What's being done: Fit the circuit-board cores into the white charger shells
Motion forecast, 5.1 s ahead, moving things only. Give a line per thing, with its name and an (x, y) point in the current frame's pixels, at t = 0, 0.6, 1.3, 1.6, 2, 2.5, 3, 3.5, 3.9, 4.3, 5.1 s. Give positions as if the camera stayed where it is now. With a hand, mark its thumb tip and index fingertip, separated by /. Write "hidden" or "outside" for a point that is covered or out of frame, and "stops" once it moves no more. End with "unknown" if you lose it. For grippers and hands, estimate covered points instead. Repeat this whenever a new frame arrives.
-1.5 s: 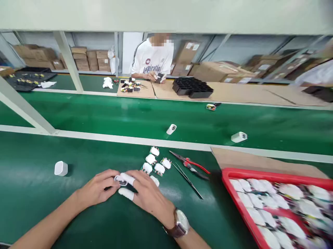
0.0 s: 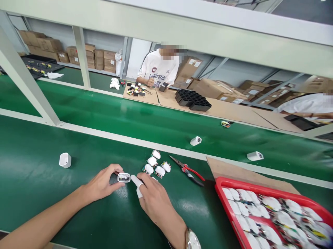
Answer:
white charger shell: (124, 178) (125, 178) (130, 129) (112, 121) (122, 124) stops
metal tweezers: (133, 180) (181, 174) (184, 186) stops
white charger shell: (65, 160) (65, 160) (65, 160) (65, 160) (68, 162) (116, 166) (116, 173) (120, 179) (123, 182) (123, 181) (119, 169)
white-topped circuit-board core: (155, 179) (155, 179) (154, 181) (146, 184) (131, 174) (130, 179) (132, 176) (127, 180) (125, 182) (124, 181) hidden
left hand: (122, 182)/(122, 172) (121, 183)/(125, 178) (114, 129)/(111, 130) (102, 123)/(99, 119) (72, 168)/(76, 154) (118, 174)/(122, 154) (122, 183)/(122, 168) (125, 183)/(127, 170) (125, 184)/(130, 174) (123, 185)/(125, 173) (118, 166)/(116, 168)
right hand: (146, 188)/(136, 188) (186, 186)/(182, 181) (161, 190)/(155, 187) (151, 191)/(148, 190) (134, 179)/(136, 180) (136, 183)/(132, 177) (138, 182)/(138, 172) (133, 188)/(132, 184) (129, 190)/(128, 183) (129, 187)/(129, 174) (138, 184)/(132, 178)

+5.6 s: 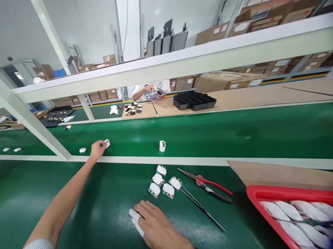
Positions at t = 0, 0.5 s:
white-topped circuit-board core: (83, 150) (92, 149)
left hand: (108, 144)/(106, 144) (94, 150)/(93, 146)
right hand: (141, 220)/(136, 223) (155, 199)/(148, 195)

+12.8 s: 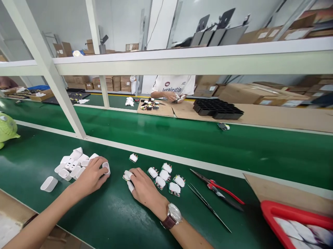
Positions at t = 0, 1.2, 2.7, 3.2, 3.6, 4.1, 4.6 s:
white charger shell: (106, 168) (125, 174) (128, 179) (128, 180) (128, 181) (129, 180) (135, 178)
white-topped circuit-board core: (127, 176) (131, 185) stops
left hand: (108, 173)/(108, 175) (128, 189)/(127, 177) (131, 193)/(134, 182) (131, 190)/(131, 186) (130, 190)/(131, 187) (130, 192)/(130, 181) (126, 190)/(132, 191)
right hand: (131, 181)/(127, 178) (137, 189)/(135, 180) (132, 193)/(128, 187) (133, 192)/(126, 189) (135, 193)/(127, 185) (136, 191)/(131, 185) (142, 191)/(137, 182)

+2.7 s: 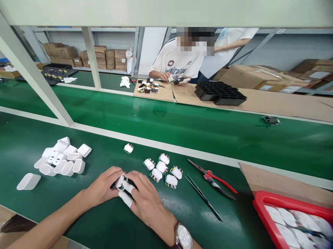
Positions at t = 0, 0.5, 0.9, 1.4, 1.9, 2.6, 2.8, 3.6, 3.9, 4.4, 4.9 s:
white charger shell: (120, 183) (120, 183) (121, 183) (122, 184) (129, 181) (128, 121) (125, 129) stops
white charger shell: (84, 150) (84, 150) (84, 150) (84, 150) (84, 150) (84, 150) (84, 150) (84, 150) (119, 170) (117, 172) (120, 175)
white-topped circuit-board core: (129, 148) (129, 148) (129, 148) (129, 148) (129, 148) (129, 148) (129, 148) (128, 171) (128, 174) (128, 181) (128, 178)
left hand: (125, 188)/(128, 176) (124, 186)/(124, 181) (123, 185)/(125, 182) (123, 188)/(123, 176) (119, 186)/(126, 187) (112, 121)/(111, 122) (106, 129)/(105, 122) (115, 162)/(120, 158) (118, 181)/(122, 159) (117, 181)/(120, 160) (119, 181)/(123, 162)
right hand: (125, 190)/(121, 185) (127, 189)/(119, 186) (129, 189)/(120, 182) (130, 188)/(125, 181) (137, 187)/(131, 178) (137, 188)/(130, 178) (139, 177)/(132, 169) (135, 179)/(128, 174) (130, 179)/(130, 165) (133, 188)/(128, 173) (135, 186)/(130, 175)

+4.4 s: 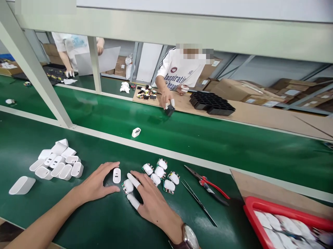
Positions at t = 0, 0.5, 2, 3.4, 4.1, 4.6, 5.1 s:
white charger shell: (117, 176) (120, 180) (125, 186) (146, 134) stops
white charger shell: (77, 169) (77, 169) (77, 169) (77, 169) (118, 171) (122, 178) (122, 180)
white-topped circuit-board core: (148, 169) (148, 169) (148, 169) (132, 177) (130, 177) (133, 181) (129, 182)
left hand: (116, 186)/(120, 163) (118, 185)/(123, 166) (118, 190)/(126, 184) (90, 158)/(86, 151) (123, 180)/(124, 165) (127, 186)/(128, 173) (125, 184)/(129, 173)
right hand: (132, 193)/(128, 177) (135, 191)/(131, 179) (129, 191)/(123, 182) (137, 183)/(135, 174) (135, 186)/(131, 178) (139, 186)/(138, 174) (138, 191)/(132, 183)

